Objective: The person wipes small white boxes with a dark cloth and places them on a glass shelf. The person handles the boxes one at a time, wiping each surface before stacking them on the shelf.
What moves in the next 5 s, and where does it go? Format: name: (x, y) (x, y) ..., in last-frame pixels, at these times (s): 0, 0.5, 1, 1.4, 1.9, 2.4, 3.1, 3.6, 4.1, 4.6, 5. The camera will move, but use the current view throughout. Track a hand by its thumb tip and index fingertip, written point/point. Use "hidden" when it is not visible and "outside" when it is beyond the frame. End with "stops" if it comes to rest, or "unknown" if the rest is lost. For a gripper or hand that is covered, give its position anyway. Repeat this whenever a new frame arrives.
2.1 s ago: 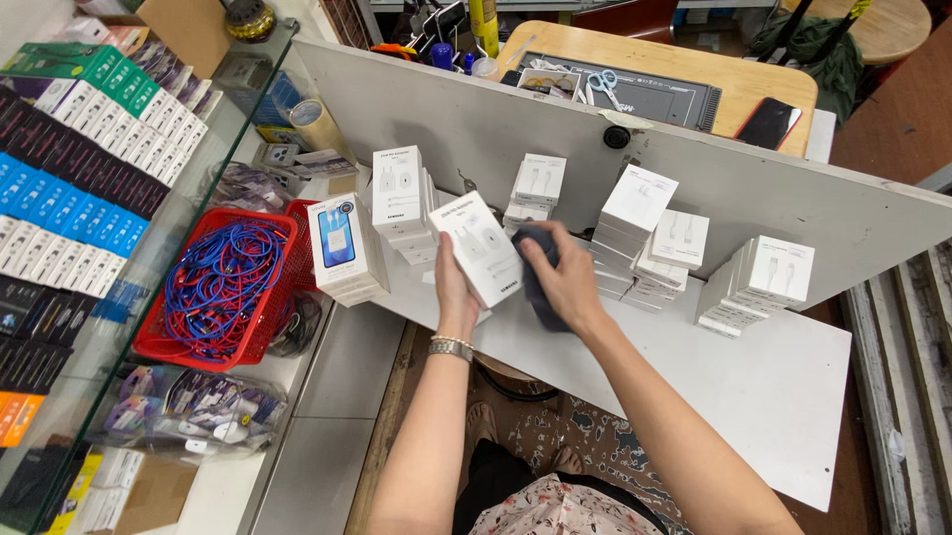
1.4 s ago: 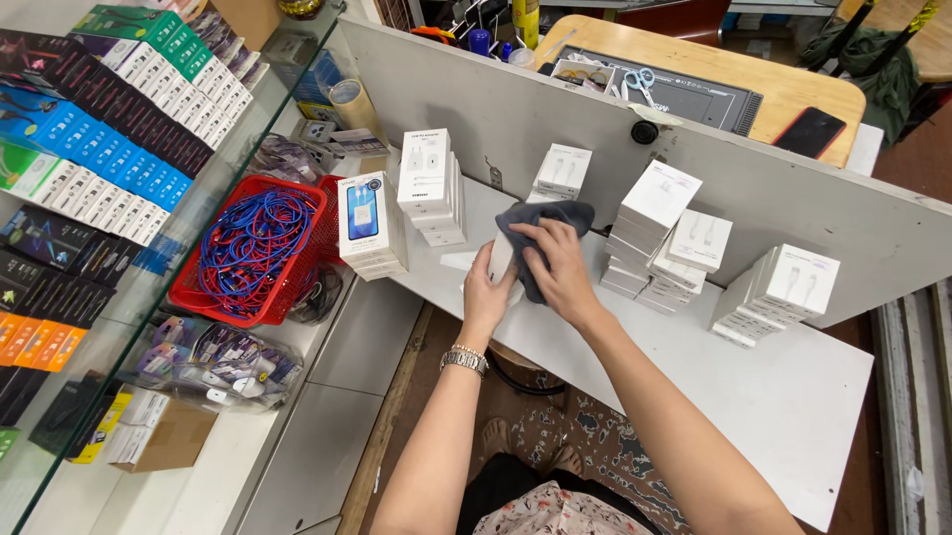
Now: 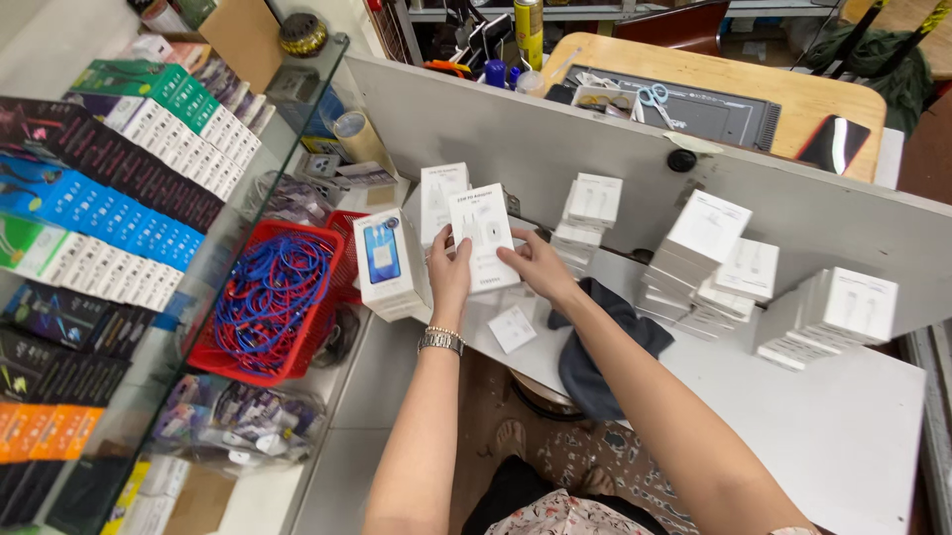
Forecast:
dark gray cloth: (607, 354) (607, 354) (607, 354) (607, 354) (624, 375) (613, 356) (616, 349) (606, 331) (612, 335) (690, 398) (704, 402)
white Samsung adapter box: (483, 238) (456, 200) stops
small white box: (708, 227) (708, 227) (708, 227) (708, 227) (616, 292) (579, 319) (575, 328) (564, 315) (554, 303) (586, 343) (592, 349)
left hand: (466, 240)/(451, 225) (440, 207)/(432, 193) (571, 221)/(576, 215) (691, 240)/(683, 223) (606, 302)/(599, 278) (579, 346)/(570, 304) (585, 346)/(586, 302) (552, 296)/(572, 297) (541, 292)/(554, 298) (583, 335)/(564, 328) (588, 341)/(565, 324)
right hand: (502, 256)/(508, 239) (469, 211)/(484, 195) (585, 240)/(581, 237) (748, 285)/(761, 265) (653, 348)/(653, 333) (626, 371)/(630, 355) (602, 320)/(611, 305) (568, 341)/(583, 312) (591, 355)/(601, 330) (660, 390)/(661, 371) (656, 349)/(655, 340)

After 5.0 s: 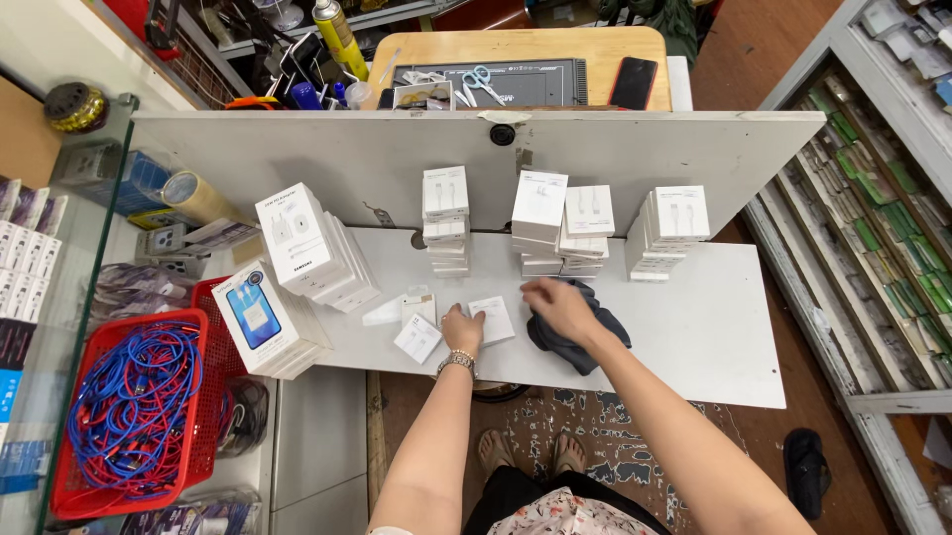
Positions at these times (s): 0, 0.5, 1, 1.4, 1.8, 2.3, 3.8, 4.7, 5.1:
dark gray cloth: (574, 325) (574, 325) (574, 324) (571, 324) (553, 306) (556, 320) (602, 332) (602, 332) (594, 330)
small white box: (491, 318) (497, 324) (504, 333) (504, 333) (504, 333) (504, 333) hidden hidden hidden
small white box: (540, 199) (542, 201) (511, 267) (528, 295) (524, 298) (518, 303) (483, 321) (510, 323) (510, 323)
small white box: hidden hidden (538, 211) (538, 211) (538, 211) (538, 211) (538, 211) (535, 219) (522, 268)
left hand: (482, 312)/(457, 305) (521, 218)/(515, 202) (510, 282)/(491, 262) (525, 311)/(511, 279) (523, 314)/(517, 286) (509, 303)/(494, 287) (476, 323)/(474, 325) (521, 229)/(507, 218) (515, 283)/(506, 256)
right hand: (528, 296)/(527, 288) (565, 221)/(568, 204) (588, 273)/(583, 276) (583, 304)/(594, 299) (542, 313)/(536, 289) (561, 288)/(561, 272) (500, 332)/(508, 316) (559, 269)/(563, 233) (597, 332)/(603, 305)

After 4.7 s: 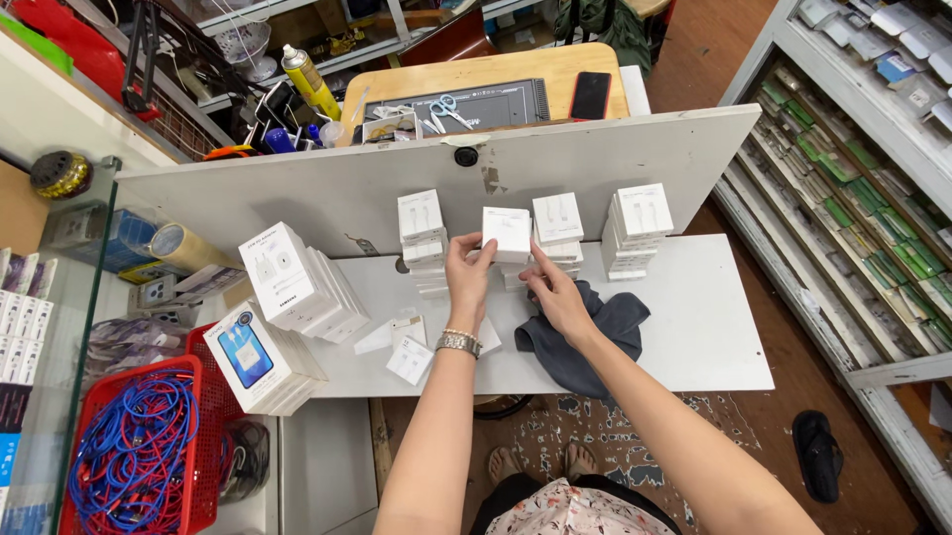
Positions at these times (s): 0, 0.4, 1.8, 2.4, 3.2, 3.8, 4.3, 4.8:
dark gray cloth: (586, 339) (577, 332) (562, 284) (573, 337) (620, 326) (620, 326) (620, 326) (604, 328)
small white box: (506, 232) (497, 279) (523, 293) (516, 286) (528, 327) stops
small white box: hidden (512, 235) (512, 235) (512, 235) (512, 235) (504, 238) (536, 268) (568, 283)
left hand: (492, 243)/(478, 233) (491, 295)/(482, 269) (518, 289)/(516, 278) (503, 290)/(499, 283) (489, 289)/(480, 286) (490, 243)/(486, 244) (529, 279)/(516, 263) (562, 303)/(547, 284)
right hand: (532, 277)/(533, 242) (579, 334)/(583, 307) (545, 293)/(545, 271) (580, 318)/(563, 300) (543, 332)/(550, 317) (526, 265)/(526, 245) (583, 281)/(579, 270) (634, 288)/(639, 281)

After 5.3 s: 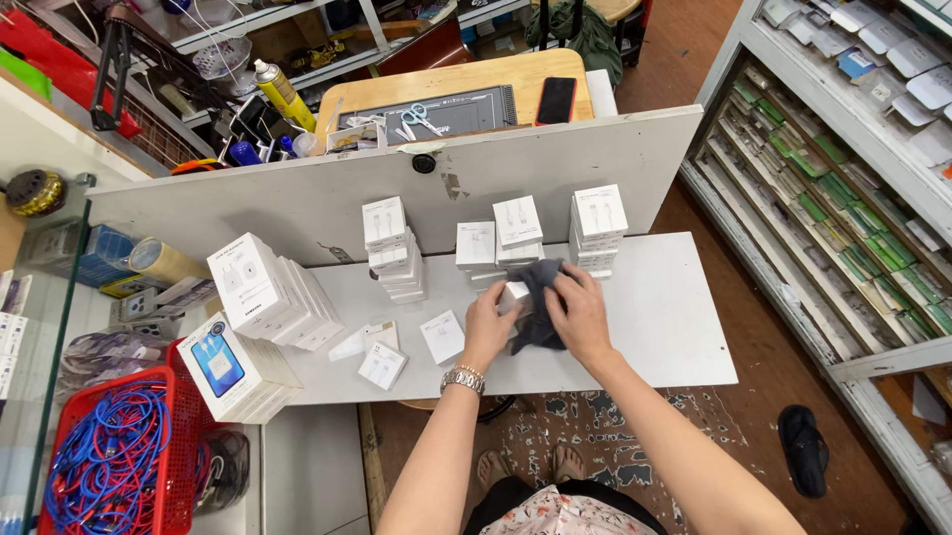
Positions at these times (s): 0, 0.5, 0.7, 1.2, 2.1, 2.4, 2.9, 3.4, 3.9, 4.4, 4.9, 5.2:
dark gray cloth: (538, 302) (567, 297) (555, 290) (538, 282) (586, 308) (586, 308) (586, 308) (568, 311) (533, 292) (577, 286) (533, 288) (548, 320)
small white box: (513, 296) (512, 309) (509, 306) (502, 297) (486, 312) (488, 314) (486, 312) hidden hidden hidden hidden hidden
small white box: (476, 244) (476, 244) (476, 244) (476, 244) (476, 244) (476, 244) (474, 242) (489, 307) (507, 305) (526, 316) (504, 289) (506, 294)
left hand: (521, 304)/(506, 281) (509, 315)/(501, 301) (494, 282)/(503, 290) (486, 283)/(501, 285) (474, 301)/(467, 299) (476, 300)/(465, 298) (459, 250)/(460, 252) (480, 310)/(478, 295) (525, 315)/(519, 284) (524, 315)/(519, 296) (503, 288)/(504, 283) (494, 292)/(492, 288)
right hand: (543, 293)/(544, 279) (607, 254)/(596, 254) (506, 297)/(511, 278) (521, 311)/(526, 293) (500, 316)/(507, 298) (500, 313)/(508, 298) (510, 274)/(510, 276) (587, 306)/(599, 300) (538, 288)/(541, 273) (620, 258)/(613, 268) (527, 317)/(533, 302) (557, 295)/(567, 282)

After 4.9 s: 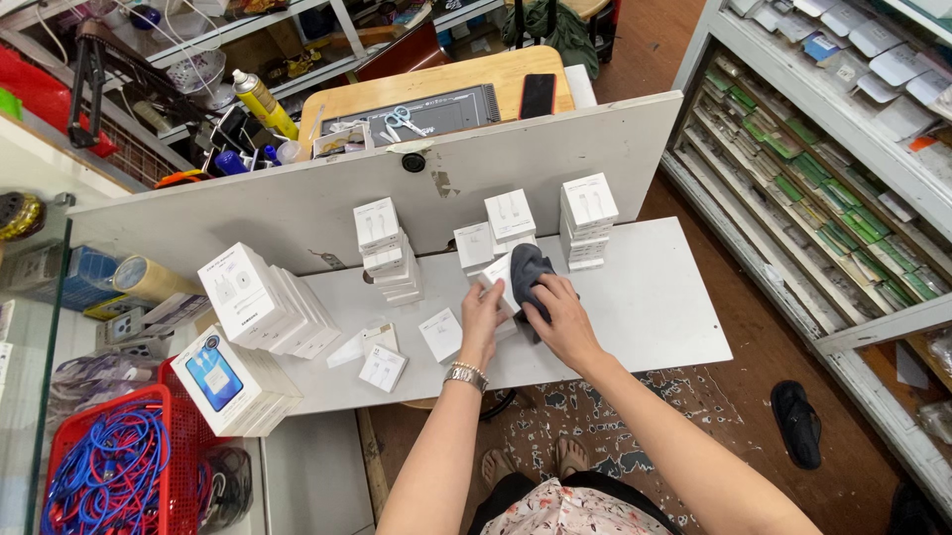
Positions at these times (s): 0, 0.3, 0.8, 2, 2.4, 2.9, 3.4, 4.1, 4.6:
dark gray cloth: (533, 279) (549, 310) (550, 302) (537, 311) stops
small white box: (442, 333) (442, 333) (442, 333) (443, 332) (434, 324) (374, 363) outside outside outside
small white box: (503, 282) (506, 288) (481, 302) (472, 307) stops
left hand: (501, 282)/(501, 278) (492, 286)/(489, 283) (473, 300)/(463, 297) (438, 343)/(447, 348) (427, 340)/(432, 340) (371, 383)/(379, 383) outside outside outside
right hand: (527, 309)/(532, 294) (554, 285)/(564, 272) (509, 305)/(523, 280) (455, 332)/(463, 320) (452, 331)/(458, 324) (396, 359)/(400, 343) outside/(316, 518) outside outside

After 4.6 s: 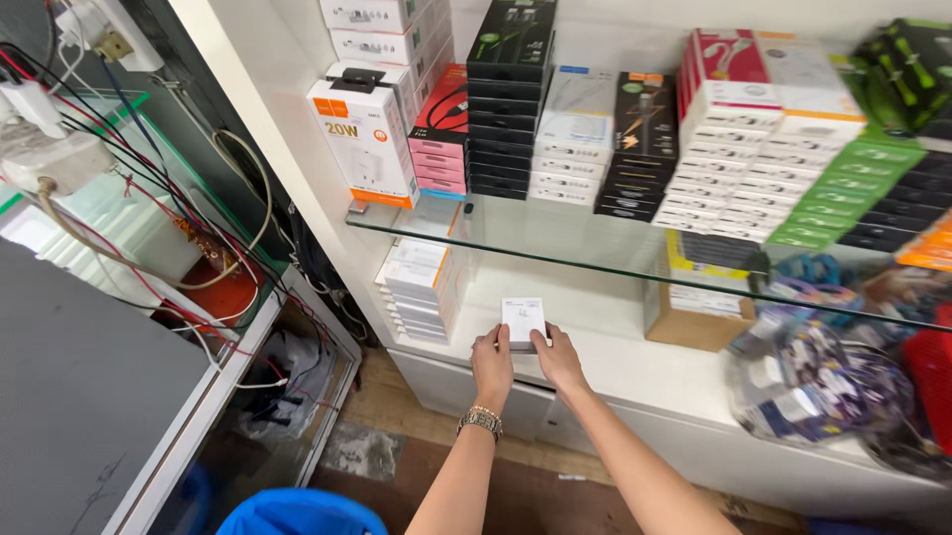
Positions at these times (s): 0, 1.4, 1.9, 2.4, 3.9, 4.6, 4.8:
small white box: (522, 320) (488, 251) (485, 250) (477, 249) (477, 249) hidden hidden
left hand: (503, 325)/(501, 325) (483, 274)/(475, 263) (478, 266)/(486, 259) (490, 278)/(495, 271) outside outside outside
right hand: (534, 331)/(545, 323) (495, 259)/(505, 254) (491, 264)/(497, 259) (496, 272)/(503, 263) outside outside outside

